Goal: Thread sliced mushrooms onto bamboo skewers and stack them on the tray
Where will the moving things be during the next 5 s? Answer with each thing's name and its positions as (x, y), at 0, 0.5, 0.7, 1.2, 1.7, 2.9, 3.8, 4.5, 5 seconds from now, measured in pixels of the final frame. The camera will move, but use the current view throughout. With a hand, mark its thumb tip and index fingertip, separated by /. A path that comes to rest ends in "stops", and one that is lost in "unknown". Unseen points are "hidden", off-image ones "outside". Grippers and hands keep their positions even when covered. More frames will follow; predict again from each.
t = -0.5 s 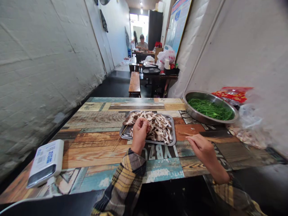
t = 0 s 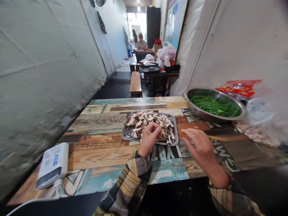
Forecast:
single bamboo skewer: hidden (177, 144) (187, 165) (182, 156) (179, 158) (176, 181) (186, 187) (188, 191) (189, 191)
mushroom slice: hidden hidden hidden hidden (163, 131) (162, 135) (165, 142) (163, 144) (164, 146)
left hand: (161, 127)/(159, 130) (163, 131)/(164, 131) (155, 133)/(162, 130) (160, 130)/(162, 131) (163, 129)/(163, 130) (164, 131)/(162, 132) (166, 143)/(163, 144) (164, 146)/(162, 146) (165, 147)/(163, 148)
right hand: (187, 139)/(183, 132) (173, 138)/(170, 136) (176, 137)/(172, 133) (173, 140)/(168, 135) (169, 140)/(164, 136) (175, 157)/(168, 155) (171, 156)/(165, 147) (172, 159)/(164, 149) (172, 160)/(164, 149)

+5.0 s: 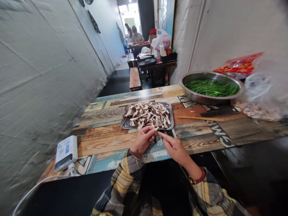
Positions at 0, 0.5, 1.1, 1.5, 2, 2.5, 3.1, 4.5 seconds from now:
single bamboo skewer: (180, 165) (179, 166) (179, 164) (186, 168) (185, 165) (182, 165) (180, 164) (179, 164)
mushroom slice: (157, 129) (158, 131) (163, 133) (172, 128) (172, 128) (164, 133) (163, 134) (162, 135)
left hand: (157, 130)/(156, 132) (159, 132)/(158, 134) (155, 129)/(155, 128) (164, 125)/(163, 126) (164, 122)/(164, 123) (160, 128)/(157, 129) (158, 129)/(158, 123) (156, 128)/(156, 127)
right hand: (164, 141)/(158, 133) (163, 140)/(158, 135) (164, 136)/(162, 134) (176, 131)/(174, 130) (175, 131)/(173, 130) (166, 136)/(164, 135) (165, 137)/(163, 136) (163, 137)/(160, 136)

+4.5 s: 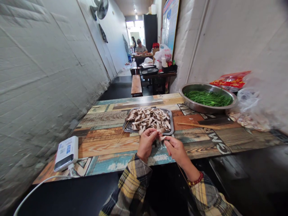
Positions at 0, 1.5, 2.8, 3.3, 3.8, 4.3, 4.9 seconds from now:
left hand: (158, 131)/(157, 131) (157, 131)/(156, 132) (161, 133)/(162, 137) (158, 131)/(159, 136) (155, 130)/(157, 132) (142, 131)/(142, 130) (153, 128)/(155, 127)

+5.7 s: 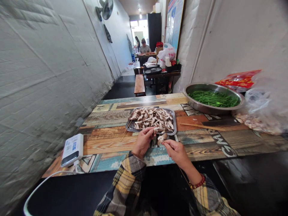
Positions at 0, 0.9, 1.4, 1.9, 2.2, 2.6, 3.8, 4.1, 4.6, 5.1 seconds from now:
mushroom slice: (156, 130) (158, 131) (158, 131) (158, 132) (158, 131) (161, 135) (163, 134) stops
left hand: (155, 130)/(156, 129) (157, 132)/(158, 131) (157, 132)/(157, 131) (156, 132)/(157, 131) (157, 131)/(158, 132) (161, 134)/(159, 138) (157, 128)/(159, 124) (158, 129)/(158, 127) (159, 130)/(162, 131) (153, 124)/(151, 123)

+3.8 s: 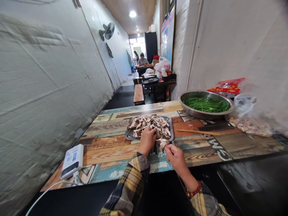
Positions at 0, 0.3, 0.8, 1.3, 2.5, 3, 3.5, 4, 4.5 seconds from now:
mushroom slice: hidden hidden hidden (150, 130) (152, 136) (155, 138) (153, 138) (153, 137) (157, 138)
left hand: (155, 135)/(157, 132) (156, 136)/(156, 135) (157, 138)/(160, 138) (151, 132)/(149, 131) (154, 137)/(153, 136) (154, 138)/(154, 137) (154, 137)/(152, 137) (154, 138)/(153, 138) (157, 140)/(156, 139)

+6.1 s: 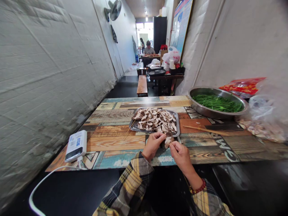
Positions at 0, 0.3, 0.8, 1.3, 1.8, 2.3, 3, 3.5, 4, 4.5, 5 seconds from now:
single bamboo skewer: (182, 171) (183, 171) (183, 170) (180, 168) (177, 164) (174, 159) (174, 158) (180, 166) (181, 167) stops
skewer loaded with mushrooms: (132, 124) (132, 124) (132, 124) (131, 121) (130, 119) (129, 115) (129, 113) (132, 118) (133, 118) (134, 121) (134, 121)
left hand: (167, 136)/(166, 140) (164, 132)/(166, 134) (158, 127)/(159, 129) (134, 122)/(134, 123) (132, 122)/(133, 124) (131, 119)/(133, 123) (132, 118)/(133, 122) (133, 121)/(133, 124) (136, 120)/(135, 119) (169, 133)/(168, 138) (170, 137)/(168, 143)

